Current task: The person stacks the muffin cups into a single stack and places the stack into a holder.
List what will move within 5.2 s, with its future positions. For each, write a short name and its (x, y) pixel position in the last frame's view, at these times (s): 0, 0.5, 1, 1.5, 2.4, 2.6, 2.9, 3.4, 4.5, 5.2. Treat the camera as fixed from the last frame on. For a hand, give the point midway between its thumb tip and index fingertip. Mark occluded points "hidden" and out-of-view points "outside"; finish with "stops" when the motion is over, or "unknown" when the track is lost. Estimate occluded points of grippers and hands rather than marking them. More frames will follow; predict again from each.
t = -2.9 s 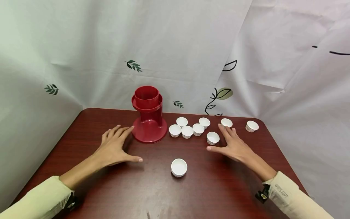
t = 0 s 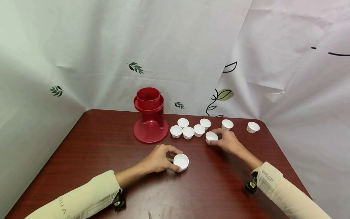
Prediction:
white paper muffin cup: (212, 137) (210, 134) (206, 135) (200, 140) (191, 149) (189, 151) (186, 154) (184, 157) (181, 161) (181, 160)
right hand: (208, 138) (207, 134) (204, 136) (198, 141) (187, 150) (186, 152) (183, 155) (181, 159) (180, 163) (180, 163)

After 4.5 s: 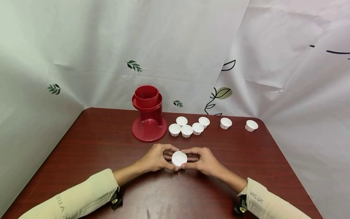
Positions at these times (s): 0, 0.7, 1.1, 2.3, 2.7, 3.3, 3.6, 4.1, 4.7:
white paper muffin cup: (179, 162) (179, 161) (179, 160) (176, 154) stops
white paper muffin cup: (179, 159) (179, 158) (179, 158) (176, 152) stops
left hand: (177, 163) (177, 162) (177, 162) (174, 157) stops
right hand: (178, 161) (178, 161) (178, 161) (195, 134) (204, 125) (206, 122) (205, 121) stops

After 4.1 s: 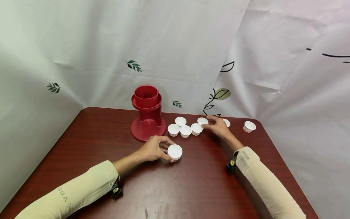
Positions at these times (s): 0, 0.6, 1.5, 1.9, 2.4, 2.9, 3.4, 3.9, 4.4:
white paper muffin cup: (202, 122) (203, 121) (205, 120) (205, 120) (206, 119) (204, 120) (198, 123) (195, 126) (191, 129)
right hand: (203, 122) (201, 120) (204, 118) (203, 119) (205, 118) (201, 119) (196, 122) (192, 126) (188, 128)

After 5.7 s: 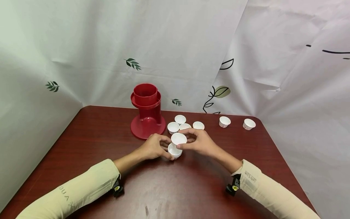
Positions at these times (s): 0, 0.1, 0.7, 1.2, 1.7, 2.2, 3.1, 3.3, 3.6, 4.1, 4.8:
white paper muffin cup: (179, 140) (178, 141) (177, 146) (176, 147) stops
right hand: (175, 141) (174, 143) (173, 147) (173, 148) (173, 150) (172, 151) (172, 151) (172, 151) (173, 151) (176, 149) (178, 146)

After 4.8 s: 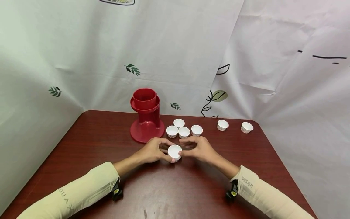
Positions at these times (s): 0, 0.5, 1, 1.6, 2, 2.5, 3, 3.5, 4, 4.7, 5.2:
right hand: (177, 149) (179, 146) (182, 144) (189, 136) (193, 132) (197, 128) stops

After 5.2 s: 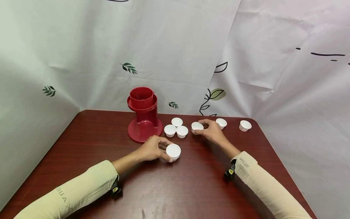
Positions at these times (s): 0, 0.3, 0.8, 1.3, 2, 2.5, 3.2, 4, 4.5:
white paper muffin cup: (197, 128) (197, 127) (193, 128) (185, 135) (177, 142) (173, 147) (174, 147) stops
right hand: (194, 128) (194, 127) (189, 129) (181, 136) (173, 144) (168, 149) (169, 149) (169, 151) (169, 152)

